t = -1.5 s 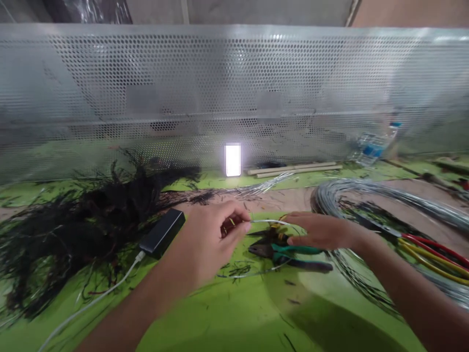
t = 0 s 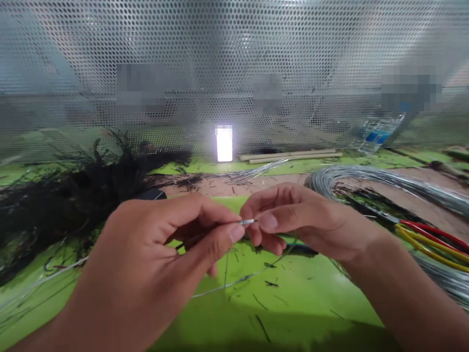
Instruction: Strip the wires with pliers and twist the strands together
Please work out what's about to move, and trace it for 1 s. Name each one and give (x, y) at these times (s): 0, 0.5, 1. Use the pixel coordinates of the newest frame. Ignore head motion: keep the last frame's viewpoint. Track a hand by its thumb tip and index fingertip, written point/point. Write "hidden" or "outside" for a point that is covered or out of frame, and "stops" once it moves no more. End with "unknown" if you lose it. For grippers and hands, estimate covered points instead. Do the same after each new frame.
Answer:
silver wire hoop: (248, 222) (233, 207) (223, 202)
left hand: (238, 220)/(244, 237) (221, 212)/(221, 215) (214, 206)/(216, 225)
right hand: (253, 225)/(246, 227) (233, 210)/(225, 217) (229, 202)/(208, 209)

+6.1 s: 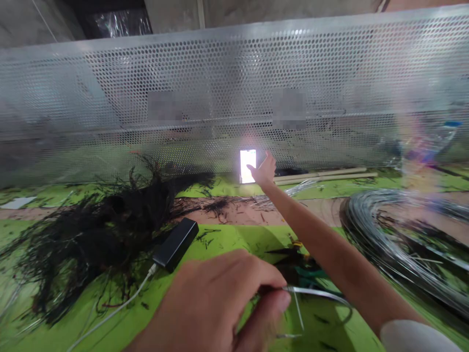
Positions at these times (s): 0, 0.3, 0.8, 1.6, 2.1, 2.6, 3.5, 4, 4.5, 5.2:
silver wire hoop: hidden (304, 272) (284, 262) (281, 270) (274, 254) (283, 240) (299, 304) (298, 306) (299, 309) (312, 320)
right hand: (249, 159)/(254, 156) (283, 168)/(277, 183) (285, 268)/(295, 278) (292, 271)/(300, 293) (301, 257)/(292, 262) (299, 242)/(300, 259) (300, 308)/(307, 328) (299, 311)/(304, 328) (304, 307)/(317, 330) (320, 318)/(344, 348)

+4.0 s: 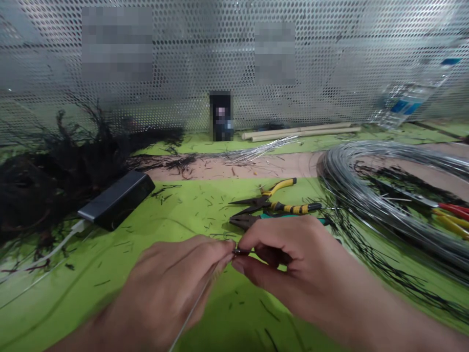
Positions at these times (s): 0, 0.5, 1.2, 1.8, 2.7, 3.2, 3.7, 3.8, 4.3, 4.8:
silver wire hoop: (237, 251) (240, 256) (247, 264) (239, 262) (233, 254) (237, 259) (238, 264) (237, 264) (232, 256) (238, 268)
left hand: (226, 256)/(232, 260) (235, 250)/(240, 264) unknown
right hand: (239, 257)/(241, 275) (250, 253)/(260, 275) (254, 260)/(282, 291) (235, 273)/(242, 293) (248, 259)/(236, 277) (226, 275)/(251, 285) (243, 270)/(255, 291) (247, 264)/(256, 290) (244, 261)/(249, 281) (230, 271)/(245, 303)

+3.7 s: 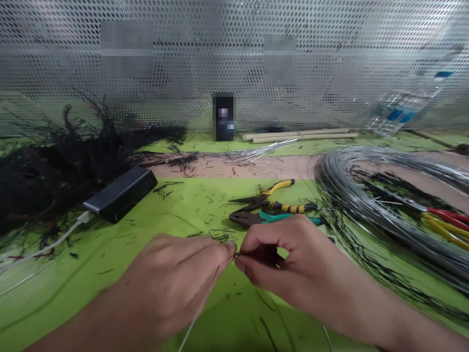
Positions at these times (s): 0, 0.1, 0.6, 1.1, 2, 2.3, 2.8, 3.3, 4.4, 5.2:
silver wire hoop: (237, 255) (236, 254) (231, 247) (238, 256) (234, 252) (236, 252) (241, 259) (239, 267) hidden hidden
green-handled pliers: (270, 219) (270, 219) (270, 219) (270, 219) (270, 219) (270, 219) (270, 219) (270, 219) (264, 210) (272, 205)
right hand: (242, 260)/(252, 279) (245, 255)/(253, 279) (243, 252)/(247, 271) (231, 255)/(243, 286) (247, 259)/(236, 285) (235, 252)/(244, 279) (235, 263)/(248, 274) (233, 290)/(260, 282) (280, 225)/(281, 228) (256, 223)/(252, 179)

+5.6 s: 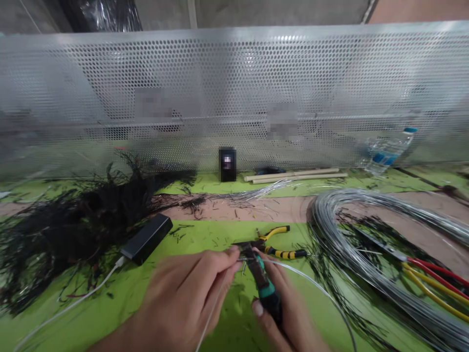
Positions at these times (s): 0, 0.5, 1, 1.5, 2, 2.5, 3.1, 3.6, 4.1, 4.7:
silver wire hoop: (253, 259) (252, 236) (226, 206) (229, 242) (255, 275) (261, 272) (271, 284) (259, 303) (265, 315) (276, 325)
green-handled pliers: (264, 284) (261, 265) (287, 218) (306, 266) (262, 278) (267, 281) (263, 274) (251, 257) (250, 264) (253, 268)
left hand: (230, 259)/(237, 266) (231, 240)/(226, 247) (204, 211)/(212, 222) (215, 256)/(222, 261) (232, 284)/(245, 290) (248, 278)/(252, 294) (251, 288)/(242, 337) (220, 314)/(226, 351) (238, 321)/outside (252, 332)/outside
right hand: (254, 304)/(256, 254) (258, 281)/(252, 248) (283, 229)/(280, 220) (283, 272)/(271, 241) (247, 286)/(240, 256) (251, 286)/(245, 264) (253, 282)/(246, 251) (232, 271)/(232, 233) (236, 283)/(231, 245) (231, 262)/(230, 244)

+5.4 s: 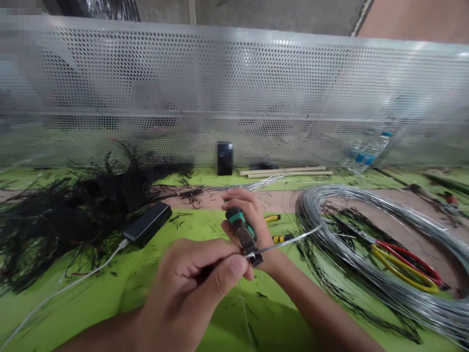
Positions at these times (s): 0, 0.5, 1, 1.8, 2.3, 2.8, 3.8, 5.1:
silver wire hoop: (264, 250) (275, 309) (211, 191) (229, 223) (229, 218) (229, 209) (238, 230) (247, 246)
green-handled pliers: (243, 232) (240, 235) (238, 294) (254, 250) (249, 249) (247, 242) (253, 247) (253, 253)
left hand: (243, 253)/(248, 287) (259, 307)/outside (197, 203)/(204, 212) (211, 224)/(215, 228) (214, 224)/(221, 216) (217, 219)/(221, 209) (226, 236)/(227, 228) (225, 249)/(229, 245)
right hand: (225, 224)/(221, 209) (225, 226)/(217, 218) (222, 274)/(211, 278) (235, 255)/(236, 263) (240, 261)/(245, 270) (235, 248)/(236, 255) (234, 247)/(235, 245) (237, 256)/(232, 238)

